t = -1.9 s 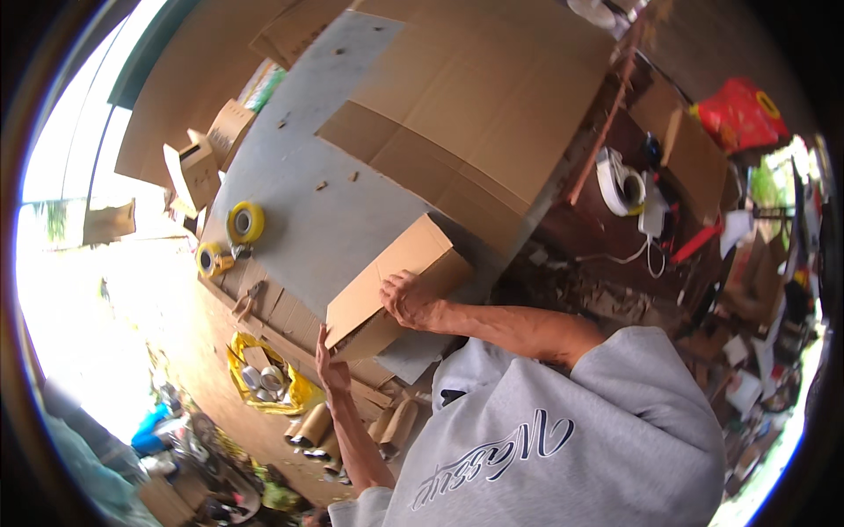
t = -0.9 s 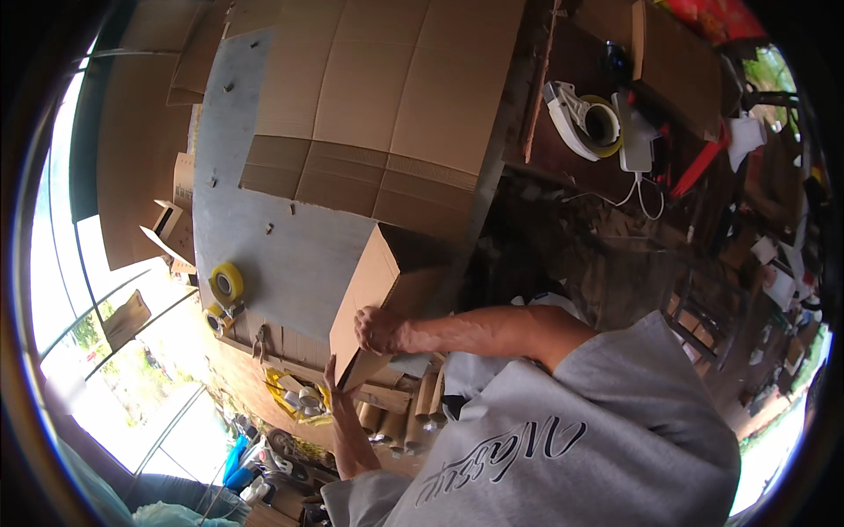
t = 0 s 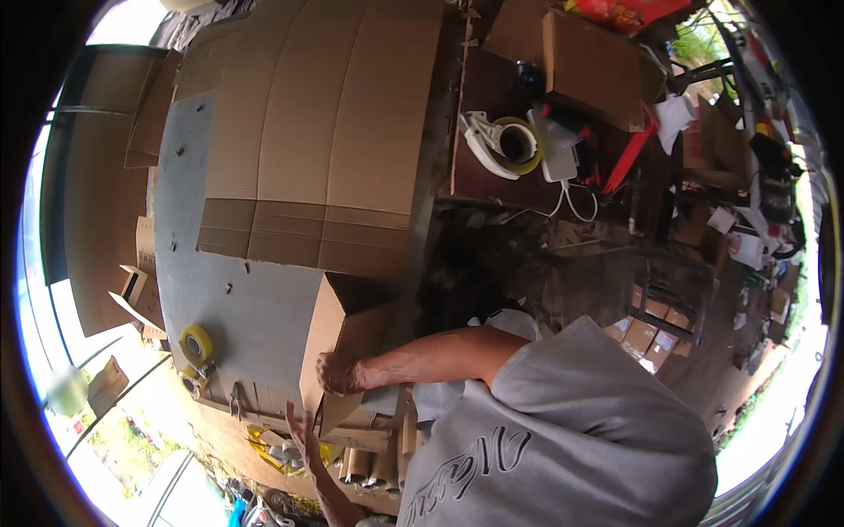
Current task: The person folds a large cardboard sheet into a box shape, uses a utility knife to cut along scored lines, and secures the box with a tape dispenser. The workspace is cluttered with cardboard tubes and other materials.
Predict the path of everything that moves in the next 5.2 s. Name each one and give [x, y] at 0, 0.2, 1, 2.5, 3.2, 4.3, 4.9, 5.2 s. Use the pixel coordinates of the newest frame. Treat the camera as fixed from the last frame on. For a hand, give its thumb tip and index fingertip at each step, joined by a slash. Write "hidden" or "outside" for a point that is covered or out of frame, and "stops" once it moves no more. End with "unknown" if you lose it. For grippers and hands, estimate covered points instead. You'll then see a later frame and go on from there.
folded cardboard box: [346, 343] [342, 339] [343, 348] [306, 373] [310, 365] [320, 362] stops
white tape dispenser with yellow roll: [501, 145] [501, 145] [488, 138] [367, 390] [355, 391] stops
left hand: [307, 413]/[294, 404] [334, 389]/[312, 371] [334, 378]/[313, 369] [329, 396]/[336, 386] [322, 372]/[328, 373] [313, 358]/[312, 358] [315, 371]/[303, 356] [345, 394]/[318, 372]
right hand: [330, 389]/[334, 385] [324, 383]/[325, 378] [474, 151]/[490, 140] [373, 403]/[372, 383] [358, 401]/[365, 390] [359, 402]/[377, 393] [354, 402]/[369, 390] [351, 398]/[367, 388]

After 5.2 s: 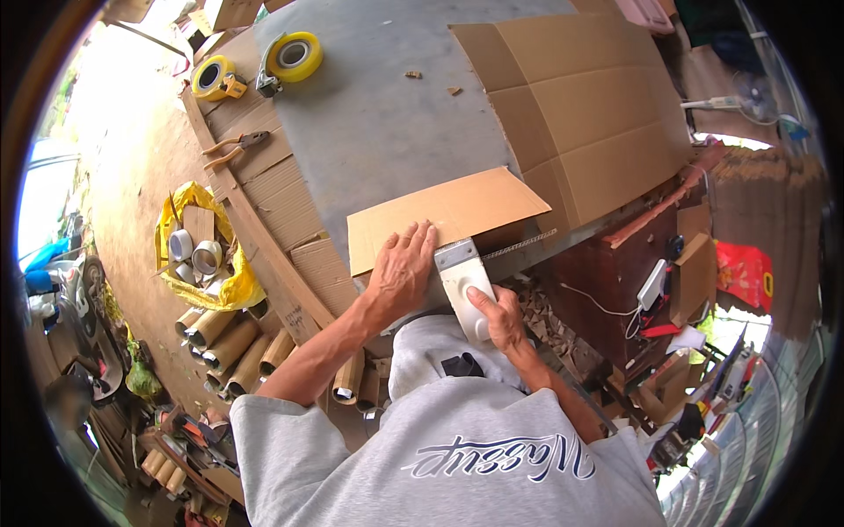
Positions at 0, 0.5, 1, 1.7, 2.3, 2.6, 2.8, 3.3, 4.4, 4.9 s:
white tape dispenser with yellow roll: [467, 290] [474, 271] [471, 300] [485, 336] [516, 300] [503, 223] [489, 190] [481, 268] [480, 220] [476, 272]
left hand: [418, 275]/[430, 231] [422, 263]/[427, 229] [425, 258]/[429, 229] [424, 255]/[429, 226] [428, 255]/[430, 229] [432, 253]/[432, 228] [434, 252]/[431, 228] [432, 256]/[431, 231] stops
right hand: [473, 289]/[465, 293] [485, 262]/[468, 276] [484, 300]/[471, 309] [498, 338]/[483, 345] [532, 275]/[505, 288] [506, 171]/[485, 193] [489, 136]/[470, 159] [486, 240]/[469, 255] [488, 172]/[467, 191] [486, 251]/[469, 271]

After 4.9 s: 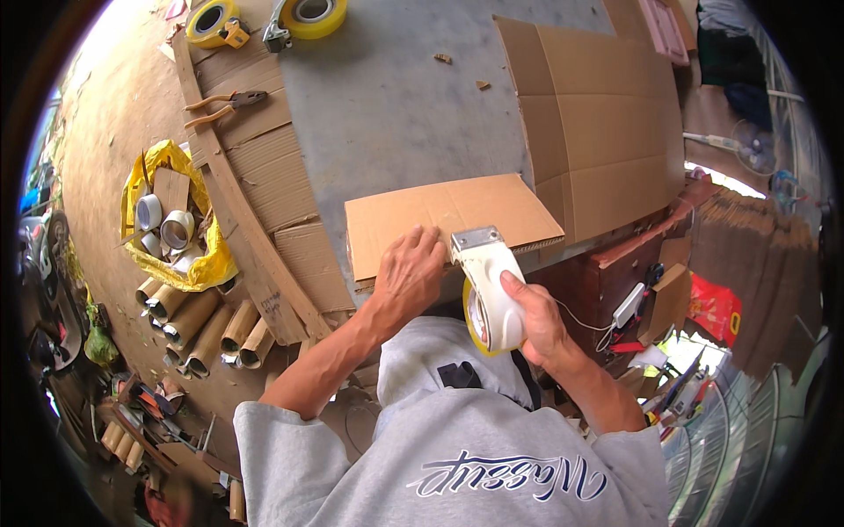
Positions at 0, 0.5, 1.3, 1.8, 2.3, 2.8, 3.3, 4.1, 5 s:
folded cardboard box: [451, 224] [458, 218] [460, 220] [460, 223] [461, 220] [459, 225] [465, 236] [469, 247] [477, 257]
white tape dispenser with yellow roll: [491, 290] [485, 304] [482, 310] [479, 312] [479, 311] [481, 321] [479, 342] [446, 298] [441, 292]
left hand: [433, 263]/[437, 243] [432, 268]/[435, 254] [428, 270]/[437, 247] [431, 274]/[452, 231] [434, 271]/[465, 229] [429, 266]/[460, 223] [431, 267]/[460, 220] [428, 260]/[447, 209] [444, 259]/[454, 222]
right hand: [507, 272]/[481, 286] [500, 296]/[478, 303] [496, 301]/[473, 314] [494, 305]/[470, 316] [495, 303]/[470, 314] [495, 310]/[472, 318] [496, 344]/[472, 354] [456, 300]/[442, 299] [450, 295]/[440, 285]

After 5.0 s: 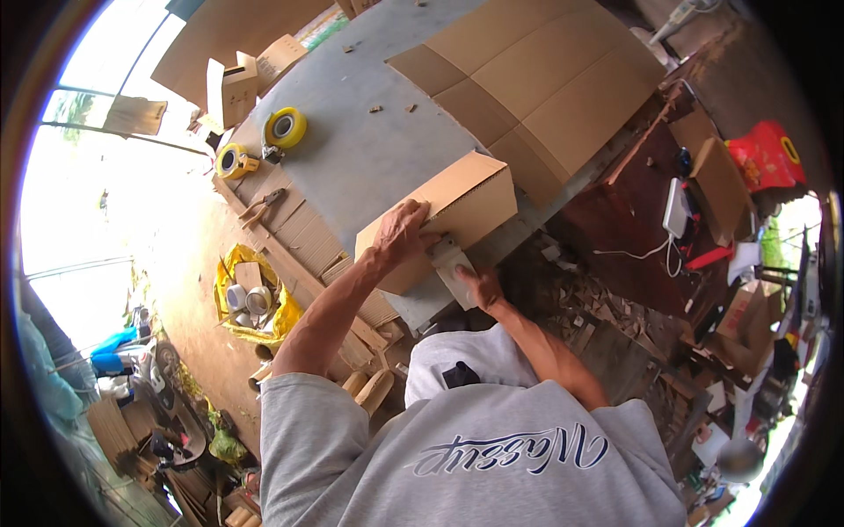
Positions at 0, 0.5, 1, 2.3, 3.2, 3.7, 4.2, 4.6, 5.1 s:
folded cardboard box: [440, 217] [433, 210] [426, 214] [455, 234] [434, 199] [434, 200] [433, 204] [437, 205] [441, 210]
white tape dispenser with yellow roll: [455, 271] [476, 278] [486, 261] [553, 304] [508, 233] [506, 226] [507, 227] [509, 229] [512, 242]
left hand: [435, 239]/[429, 207] [443, 235]/[441, 222] [450, 225]/[441, 211] [527, 265]/[533, 270] [478, 178]/[476, 183] [468, 170]/[467, 172] [474, 177]/[471, 176] [451, 184]/[450, 176] [475, 207]/[486, 176]
right hand: [459, 268]/[457, 268] [461, 253]/[475, 275] [463, 240]/[464, 252] [563, 321]/[560, 302] [517, 232]/[512, 241] [511, 222]/[510, 237] [515, 220]/[511, 236] [516, 223]/[510, 239] [522, 235]/[519, 249]

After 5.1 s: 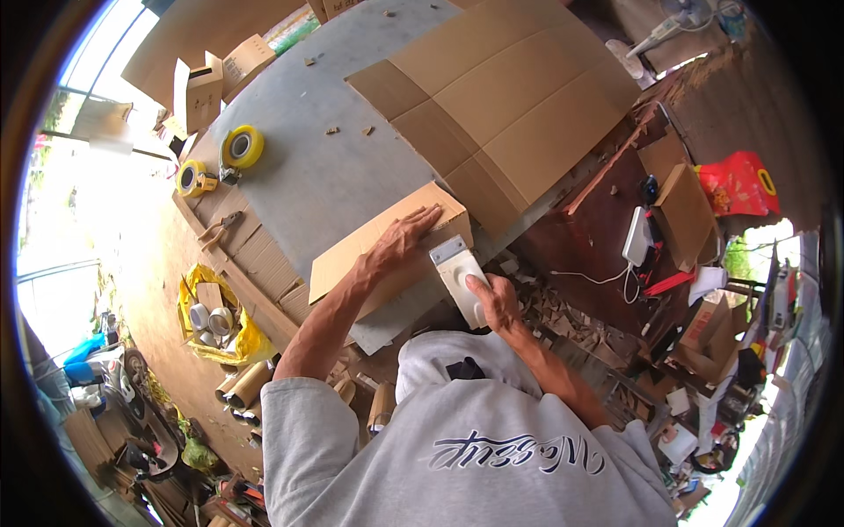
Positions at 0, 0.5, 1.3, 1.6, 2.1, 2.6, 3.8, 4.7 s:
folded cardboard box: [390, 248] [394, 250] [384, 246] [383, 245] [387, 244] [392, 256] [357, 272] [377, 254]
white tape dispenser with yellow roll: [462, 279] [464, 276] [462, 278] [468, 281] [470, 296] [529, 309] [386, 335] [388, 332]
left hand: [426, 240]/[439, 208] [424, 246]/[437, 208] [450, 235]/[439, 220] [451, 236]/[440, 222] [444, 227]/[428, 213] [348, 290]/[327, 268] [357, 298]/[362, 299] [345, 277]/[343, 275]
right hand: [471, 276]/[469, 285] [465, 265]/[475, 287] [466, 272]/[464, 281] [462, 264]/[461, 280] [457, 281]/[469, 284] [535, 308]/[534, 318] [387, 343]/[400, 337] [386, 329]/[397, 337]

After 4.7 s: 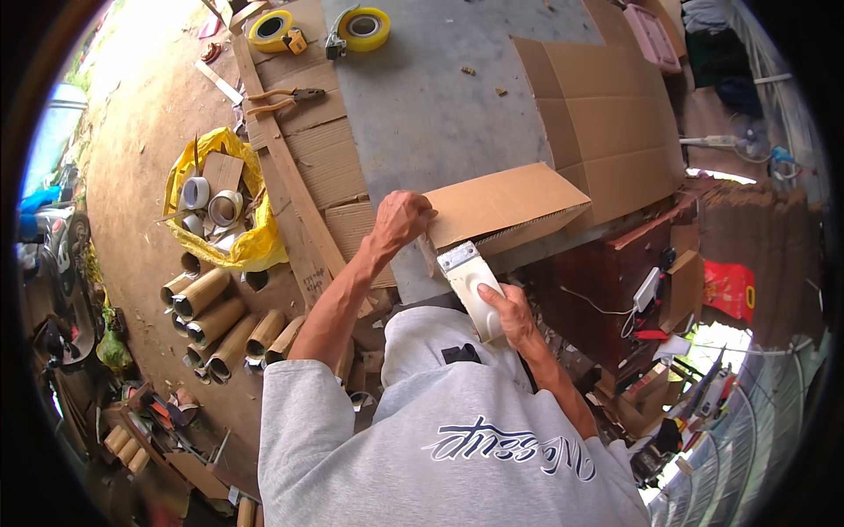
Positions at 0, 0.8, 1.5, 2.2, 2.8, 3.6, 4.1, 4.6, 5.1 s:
folded cardboard box: [504, 211] [500, 211] [497, 212] [495, 211] [492, 205] [498, 211] [489, 200] [480, 203] [480, 203]
white tape dispenser with yellow roll: [475, 290] [474, 288] [474, 324] [453, 297] [442, 288] [443, 315] [489, 329] [463, 367] [401, 310]
left hand: [431, 215]/[426, 212] [452, 259]/[463, 223] [440, 255]/[459, 221] [450, 259]/[459, 213] [441, 250]/[449, 213] [458, 245]/[453, 222] [448, 239]/[445, 213] [453, 329]/[452, 331] [397, 254]/[395, 255]
right hand: [483, 287]/[473, 297] [482, 281]/[473, 292] [485, 324]/[473, 328] [457, 293]/[452, 292] [444, 285]/[443, 294] [443, 295]/[451, 303] [490, 337]/[489, 333] [465, 384]/[472, 356] [403, 320]/[411, 316]

